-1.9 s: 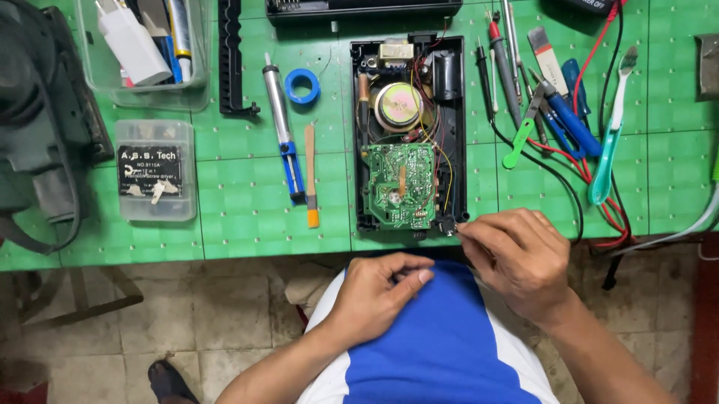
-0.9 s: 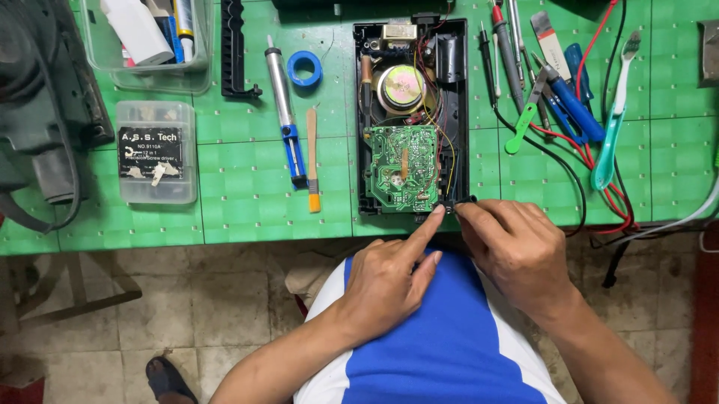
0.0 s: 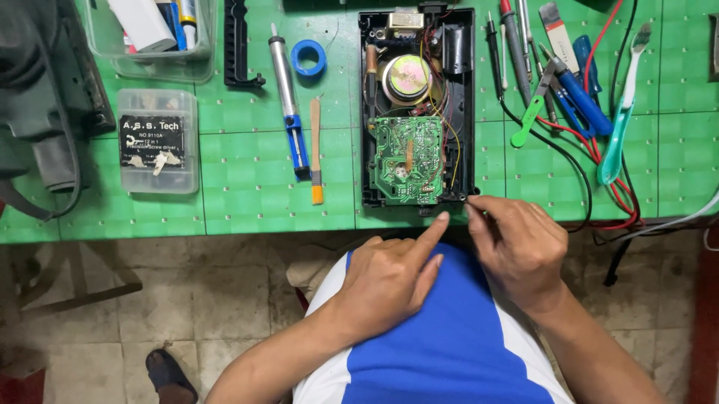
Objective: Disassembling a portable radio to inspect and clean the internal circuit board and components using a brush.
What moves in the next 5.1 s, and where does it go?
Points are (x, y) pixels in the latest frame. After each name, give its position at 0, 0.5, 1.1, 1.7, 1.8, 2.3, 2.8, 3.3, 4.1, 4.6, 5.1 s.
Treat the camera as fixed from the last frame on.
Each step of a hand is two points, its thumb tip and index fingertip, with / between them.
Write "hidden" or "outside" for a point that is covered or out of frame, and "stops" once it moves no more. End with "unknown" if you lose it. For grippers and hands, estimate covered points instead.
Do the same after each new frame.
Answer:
small wooden brush with orange bristles: (316, 151) (316, 151) (316, 151) (316, 151) (316, 151) (316, 151) (316, 151) (316, 151) (316, 151) (316, 151) (318, 125)
silver and blue desoldering pump: (289, 105) (289, 105) (289, 105) (289, 105) (289, 105) (289, 105) (289, 105) (289, 105) (289, 105) (289, 105) (274, 106)
blue solder spool: (308, 58) (308, 58) (308, 58) (308, 58) (308, 58) (308, 58) (308, 58) (308, 58) (308, 58) (312, 65) (285, 58)
left hand: (438, 258)/(442, 218) (445, 266)/(446, 212) (443, 264)/(440, 217) (445, 262)/(444, 213) (448, 259)/(448, 207) (438, 252)/(438, 220) (353, 207)/(359, 199) (341, 137)/(341, 122) (343, 110)/(339, 86) (322, 77)/(297, 23) (325, 122)/(297, 102)
right hand: (469, 205)/(474, 202) (471, 206)/(477, 201) (468, 206)/(467, 203) (476, 204)/(465, 196) (478, 204)/(463, 196) (465, 209)/(462, 195) (472, 212)/(470, 195) (503, 148)/(493, 138) (471, 134)/(474, 115) (490, 122)/(482, 114) (491, 119)/(483, 111)

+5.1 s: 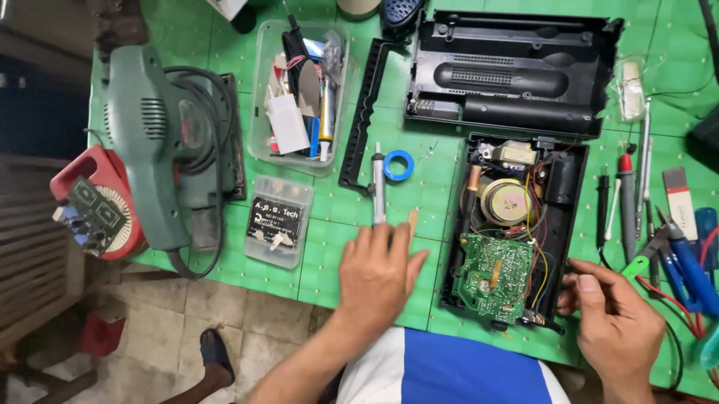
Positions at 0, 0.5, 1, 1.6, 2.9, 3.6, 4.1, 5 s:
small wooden brush with orange bristles: (411, 224) (397, 219) (371, 213) (368, 211) (702, 205) (644, 167) (633, 170) (529, 138)
silver and blue desoldering pump: (379, 208) (375, 211) (364, 205) (359, 205) (354, 219) stops
left hand: (425, 244)/(405, 225) (391, 237)/(389, 242) (378, 234)/(371, 233) (374, 237)/(366, 229) (446, 306)/(435, 281) (436, 286)/(432, 277) (433, 288)/(430, 279) (426, 288)/(424, 284)
right hand: (586, 274)/(578, 259) (579, 274)/(576, 259) (581, 275)/(576, 260) (581, 276)/(575, 261) outside (661, 168)/(659, 162) (658, 172)/(656, 166) (525, 133)/(522, 129)

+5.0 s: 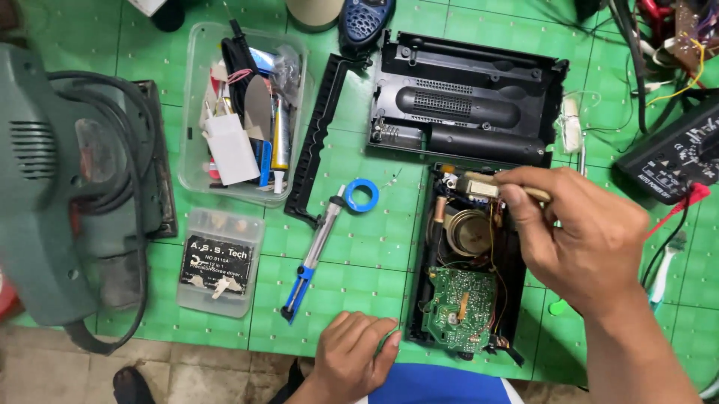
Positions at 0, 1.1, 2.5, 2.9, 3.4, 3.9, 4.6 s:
small wooden brush with orange bristles: (500, 183) (481, 157) (541, 282) stops
left hand: (398, 335)/(394, 328) (400, 336)/(396, 327) (430, 346)/(410, 301) (430, 343)/(410, 295) (427, 347)/(405, 302) (379, 326)/(379, 315) (380, 326)/(378, 317)
right hand: (502, 183)/(498, 179) (488, 172)/(484, 164) (530, 325)/(523, 313) (520, 317)/(516, 306) (544, 321)/(532, 308) (556, 350)/(546, 337) (571, 148)/(565, 120)

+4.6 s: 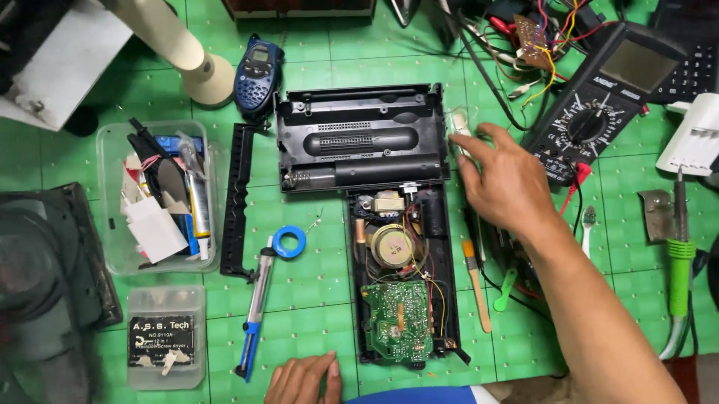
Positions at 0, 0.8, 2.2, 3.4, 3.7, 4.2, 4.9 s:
small clear packet with white part and thin wires: (460, 127) (459, 129) (488, 128) outside (347, 52) (357, 61) (365, 63)
right hand: (462, 160)/(453, 138) (456, 144)/(466, 127) (491, 130)/(506, 112) (388, 13)/outside (354, 54)/(358, 38) (367, 45)/(353, 45) (587, 166)/(594, 181)

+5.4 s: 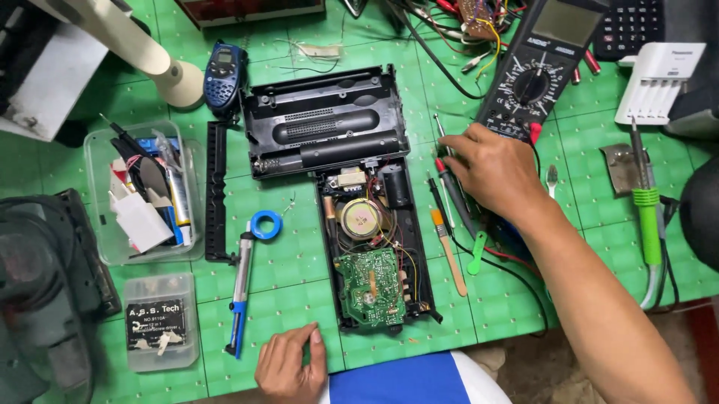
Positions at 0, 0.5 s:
right hand: (448, 158)/(444, 141) (415, 112)/(422, 105)

